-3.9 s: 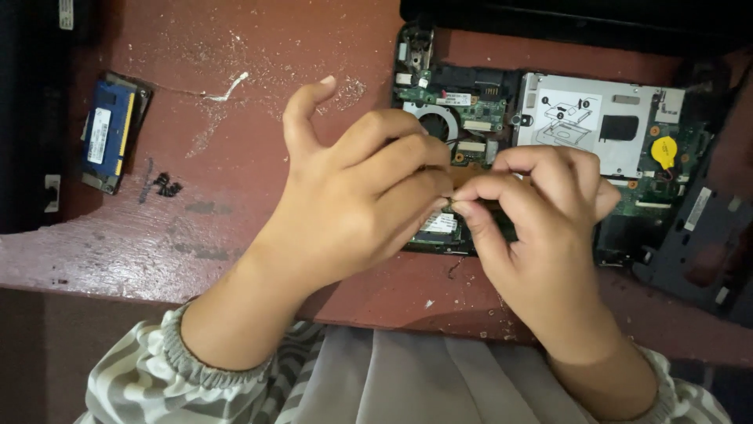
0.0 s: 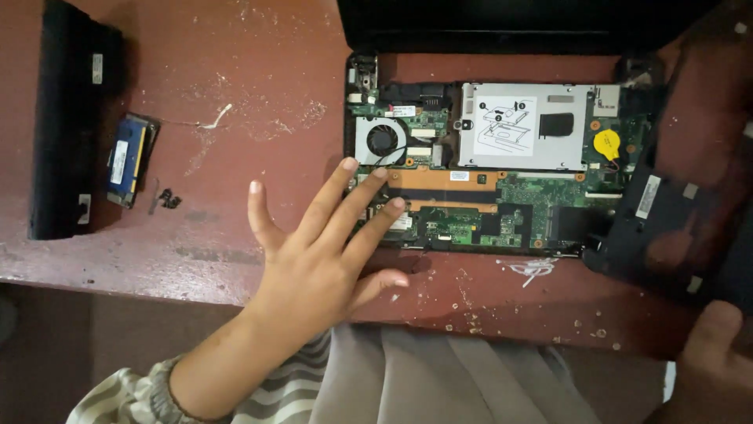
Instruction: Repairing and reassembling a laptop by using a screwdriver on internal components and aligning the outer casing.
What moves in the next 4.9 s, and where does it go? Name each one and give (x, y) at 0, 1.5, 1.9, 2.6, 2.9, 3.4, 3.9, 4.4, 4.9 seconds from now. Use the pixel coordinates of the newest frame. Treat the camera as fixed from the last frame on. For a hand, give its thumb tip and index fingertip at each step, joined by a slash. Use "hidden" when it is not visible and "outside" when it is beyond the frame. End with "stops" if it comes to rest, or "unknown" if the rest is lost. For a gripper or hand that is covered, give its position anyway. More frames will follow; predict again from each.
black laptop palmrest cover: (682, 206) (706, 181) (713, 201) (564, 230) (540, 201) (472, 160) (477, 156) stops
left hand: (419, 278)/(398, 201) (396, 303)/(368, 216) (393, 308)/(368, 213) (455, 304)/(468, 266) (392, 253)/(426, 204) (392, 266)/(314, 127) (397, 269)/(346, 178) (404, 260)/(349, 171) (401, 264)/(349, 181)
right hand: (737, 306)/(715, 351) (667, 294)/(705, 259) (663, 307)/(713, 268) (641, 284)/outside (619, 274)/(719, 183) (533, 273)/(604, 205) (550, 270)/(616, 202) stops

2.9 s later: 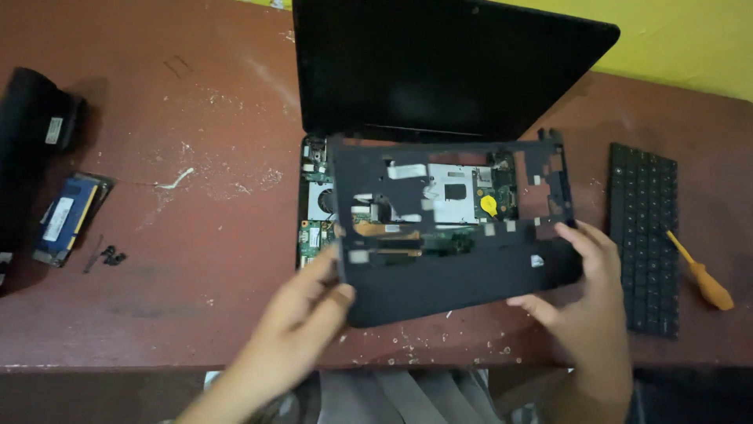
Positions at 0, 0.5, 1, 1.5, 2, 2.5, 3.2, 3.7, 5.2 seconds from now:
black laptop palmrest cover: (453, 236) (404, 225) (408, 231) (410, 229) (411, 231) (408, 229) (412, 230) (412, 229) (419, 220)
left hand: (351, 285)/(374, 245) (348, 300)/(278, 190) (349, 307)/(302, 232) (356, 297)/(306, 226) (354, 301)/(306, 234) (357, 304)/(306, 230) (358, 299)/(311, 230) (355, 302)/(313, 230) (352, 297)/(315, 213)
right hand: (512, 297)/(555, 228) (456, 303)/(496, 248) (467, 300)/(503, 246) (465, 301)/(500, 248) (466, 300)/(500, 245) (466, 296)/(499, 241) (472, 293)/(502, 242) (468, 296)/(498, 244) (506, 160)/(506, 138)

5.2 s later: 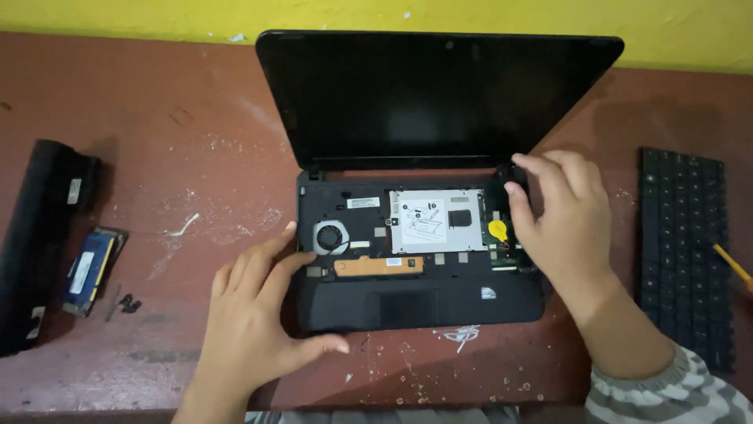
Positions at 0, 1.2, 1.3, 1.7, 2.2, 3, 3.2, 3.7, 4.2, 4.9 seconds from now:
black laptop palmrest cover: (419, 257) (409, 253) (407, 251) (407, 252) (406, 266) (418, 271) (419, 268) (422, 264) (423, 261) (434, 210)
open black laptop: (421, 179) (421, 179) (421, 179) (421, 179) (421, 179) (421, 179) (421, 179) (421, 179) (418, 169) (419, 150)
left hand: (349, 343)/(309, 255) (358, 246)/(313, 183) (361, 246)/(316, 182) (402, 313)/(360, 193) (392, 305)/(347, 191) (358, 316)/(315, 219) (350, 347)/(340, 282) (360, 377)/(336, 304) (350, 330)/(336, 293) (304, 240)/(300, 208)
right hand: (513, 185)/(513, 160) (431, 231)/(429, 187) (427, 234)/(427, 187) (394, 278)/(420, 185) (387, 272)/(409, 190) (359, 300)/(355, 231) (397, 353)/(391, 285) (484, 357)/(520, 285) (507, 309)/(514, 281) (535, 248)/(563, 218)

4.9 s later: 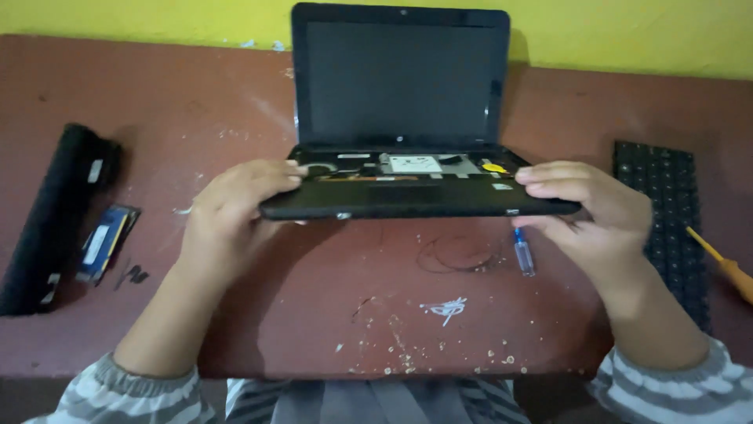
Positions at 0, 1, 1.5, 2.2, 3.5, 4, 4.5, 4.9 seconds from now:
black laptop palmrest cover: (414, 184) (504, 193) (578, 197) (515, 162) (392, 195) (391, 201) (387, 207) (399, 207)
open black laptop: (406, 144) (442, 156) (485, 156) (450, 136) (415, 155) (412, 158) (411, 162) (421, 165)
left hand: (300, 210)/(297, 183) (388, 212)/(381, 175) (500, 231)/(463, 180) (393, 158)/(412, 139) (364, 215)/(370, 219) (332, 227)/(332, 226) (339, 255)/(328, 230) (351, 232)/(357, 237)
right hand: (506, 219)/(527, 189) (584, 169)/(590, 170) (604, 151)/(592, 145) (580, 161)/(598, 159) (491, 242)/(507, 225) (518, 212)/(524, 194) (503, 225)/(512, 219) (496, 239)/(503, 237)

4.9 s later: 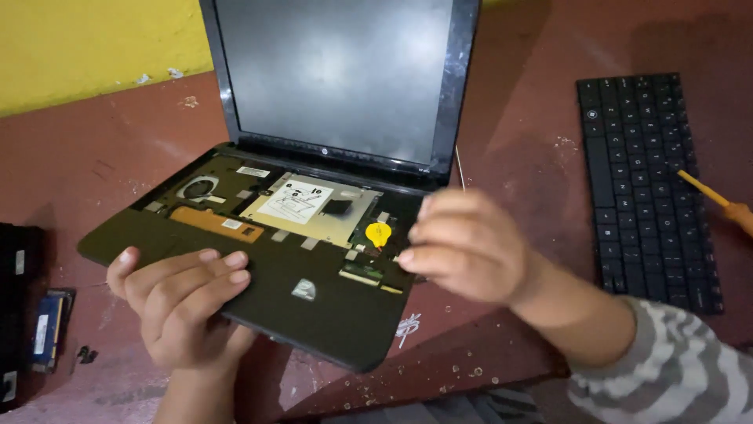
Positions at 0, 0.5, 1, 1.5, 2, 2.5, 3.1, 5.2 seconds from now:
black laptop palmrest cover: (277, 241) (257, 245) (298, 240) (313, 242) (318, 246) (320, 243) (316, 252) (323, 254)
left hand: (228, 283)/(242, 284) (201, 294)/(207, 284) (299, 274)/(308, 284) (324, 288)/(337, 284) (328, 325)/(316, 211) (323, 298)/(279, 169) (304, 311)/(253, 219) (78, 357)/(62, 330)
right hand: (407, 247)/(408, 246) (446, 166)/(424, 188) (454, 156)/(438, 170) (457, 166)/(423, 153) (365, 221)/(359, 179) (325, 260)/(321, 188) (352, 264)/(348, 193) (469, 285)/(472, 223)

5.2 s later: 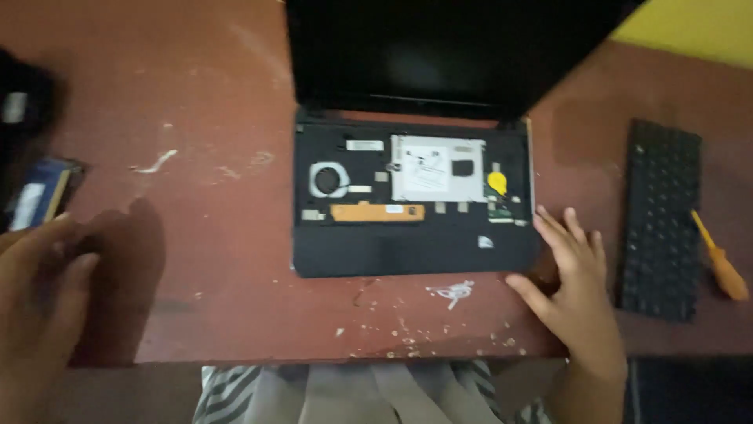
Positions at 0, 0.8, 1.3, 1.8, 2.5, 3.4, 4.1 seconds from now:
yellow-orange screwdriver: (718, 259) hidden hidden hidden (544, 366) (541, 356) (526, 353)
small black screw: hidden hidden hidden (350, 334) (409, 371) (407, 357) (399, 338)
left hand: (82, 260)/(70, 222) (70, 263)/(80, 237) (66, 251)/(73, 244) (348, 341)/(316, 338) (402, 383)/(357, 355) (409, 366)/(391, 351) (395, 350)/(394, 336)

